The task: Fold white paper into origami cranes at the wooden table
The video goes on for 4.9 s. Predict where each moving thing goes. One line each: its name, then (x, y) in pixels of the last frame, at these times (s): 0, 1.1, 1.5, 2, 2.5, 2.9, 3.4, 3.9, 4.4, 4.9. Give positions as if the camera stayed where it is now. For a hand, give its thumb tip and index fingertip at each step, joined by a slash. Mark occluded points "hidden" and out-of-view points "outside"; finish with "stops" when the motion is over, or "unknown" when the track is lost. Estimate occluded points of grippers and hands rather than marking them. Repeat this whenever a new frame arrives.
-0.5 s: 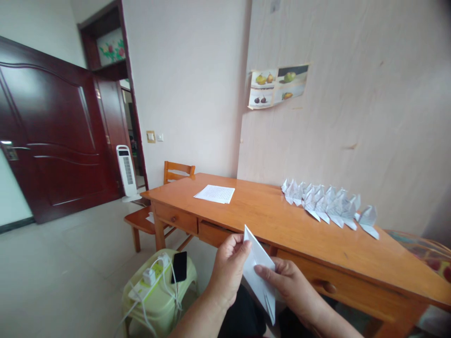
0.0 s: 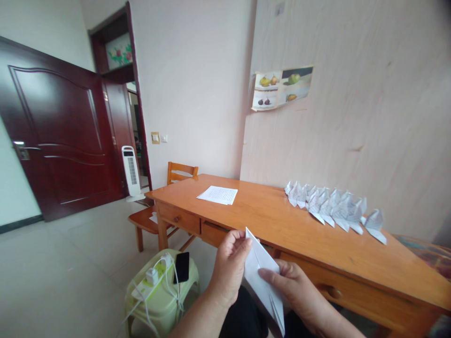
white diamond-shaped folded paper: (264, 278) (262, 280) (261, 281) (260, 283) (261, 281) (262, 281) (270, 238) (274, 224) (276, 219) (281, 225)
left hand: (252, 239)/(249, 238) (251, 237)/(250, 238) (247, 236)/(246, 240) (241, 237)/(241, 240) (233, 228)/(238, 228) (249, 234)/(247, 239) (265, 208)/(263, 214) (270, 200)/(268, 200) (274, 199)/(272, 195) (287, 210)/(287, 205)
right hand: (263, 271)/(261, 283) (263, 277)/(269, 292) (262, 279)/(267, 295) (260, 281)/(267, 296) (261, 279)/(267, 295) (261, 274)/(262, 287) (276, 247)/(273, 242) (299, 234)/(295, 234) (303, 218)/(300, 222) (292, 208)/(288, 211)

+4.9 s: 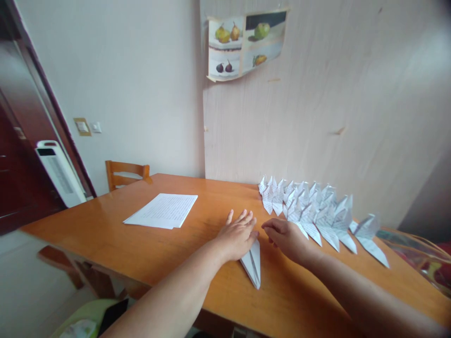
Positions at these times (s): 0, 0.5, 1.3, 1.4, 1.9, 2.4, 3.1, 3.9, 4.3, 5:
left hand: (259, 233)/(260, 221) (259, 240)/(255, 224) (259, 241)/(251, 225) (257, 239)/(251, 225) (258, 240)/(251, 225) (242, 233)/(247, 219) (244, 241)/(239, 213) (249, 242)/(249, 229) (249, 240)/(254, 232) (246, 247)/(252, 231)
right hand: (266, 229)/(261, 232) (266, 235)/(261, 237) (262, 243)/(257, 246) (262, 246)/(255, 250) (257, 267)/(254, 270) (255, 271)/(260, 278) (257, 262)/(253, 268) (258, 257)/(251, 255) stops

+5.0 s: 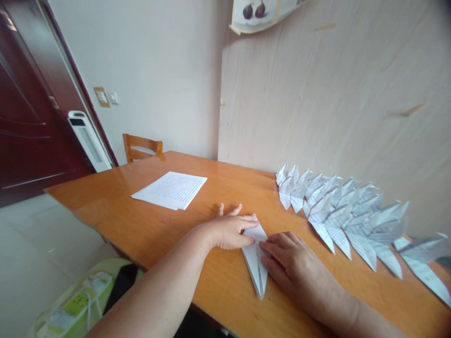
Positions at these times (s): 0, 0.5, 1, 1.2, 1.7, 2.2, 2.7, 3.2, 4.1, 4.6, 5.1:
left hand: (254, 243)/(262, 226) (254, 247)/(263, 226) (257, 251)/(262, 225) (255, 250)/(262, 224) (245, 239)/(262, 223) (247, 238)/(262, 223) (256, 247)/(262, 225) (258, 248)/(264, 225) (262, 259)/(264, 225) stops
right hand: (267, 259)/(260, 257) (267, 266)/(262, 260) (277, 256)/(268, 251) (279, 253)/(265, 242) (278, 254)/(260, 244) (273, 257)/(263, 254) (270, 278)/(258, 262) (276, 280)/(260, 261) (294, 306)/(263, 278) (298, 312)/(260, 281) (295, 315)/(259, 285)

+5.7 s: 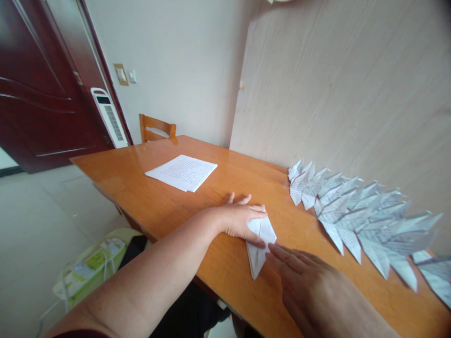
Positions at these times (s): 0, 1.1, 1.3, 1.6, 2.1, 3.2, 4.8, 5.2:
white diamond-shaped folded paper: (260, 239) (260, 239) (261, 240) (261, 239) (259, 239) (259, 237) (262, 230) (271, 232)
left hand: (266, 248)/(270, 217) (265, 247)/(271, 217) (266, 247)/(270, 216) (266, 248)/(270, 216) (258, 238)/(268, 215) (254, 217)/(263, 211) (267, 207)/(259, 208) (275, 208)/(265, 207)
right hand: (290, 280)/(264, 260) (271, 304)/(251, 287) (273, 293)/(254, 279) (254, 301)/(244, 270) (251, 313)/(246, 271) (249, 322)/(242, 269) (286, 237)/(287, 215) (290, 226)/(281, 212)

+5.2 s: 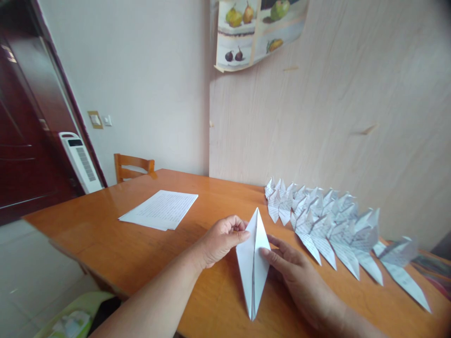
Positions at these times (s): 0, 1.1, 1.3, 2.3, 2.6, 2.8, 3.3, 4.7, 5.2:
white diamond-shaped folded paper: (254, 259) (257, 270) (257, 271) (262, 259) (261, 256) (260, 255) (256, 237) (260, 242) (261, 263)
left hand: (252, 234)/(245, 234) (262, 243)/(261, 244) (258, 235)/(255, 243) (259, 244)/(252, 246) (260, 243)/(261, 246) (261, 243)/(260, 247) (253, 230)/(253, 232) (254, 238)/(252, 236) (258, 240)/(259, 240)
right hand: (269, 249)/(261, 235) (256, 262)/(251, 271) (255, 264)/(251, 272) (266, 248)/(260, 253) (269, 243)/(268, 261) (269, 242)/(265, 257) (265, 247)/(259, 251) (277, 236)/(278, 229) (267, 247)/(265, 256)

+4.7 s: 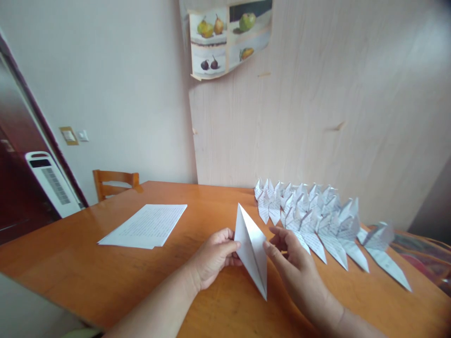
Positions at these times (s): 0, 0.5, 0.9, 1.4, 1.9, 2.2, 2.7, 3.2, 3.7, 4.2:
white diamond-shaped folded paper: (251, 248) (254, 270) (251, 276) (250, 276) (250, 279) (247, 277) (248, 272) (249, 272) (252, 271) (244, 274)
left hand: (244, 244)/(243, 243) (248, 246)/(250, 246) (242, 236)/(240, 244) (239, 231)/(234, 242) (234, 228)/(231, 236) (234, 228)/(229, 236) (232, 227)/(229, 234) (232, 226)/(230, 234) (236, 239)/(234, 230) (229, 248)/(232, 244)
right hand: (266, 240)/(267, 232) (257, 253)/(257, 262) (251, 262)/(254, 273) (249, 262)/(249, 275) (250, 262)/(250, 274) (253, 255)/(258, 273) (262, 243)/(261, 257) (254, 256)/(254, 268) (263, 247)/(260, 242) (253, 283)/(243, 280)

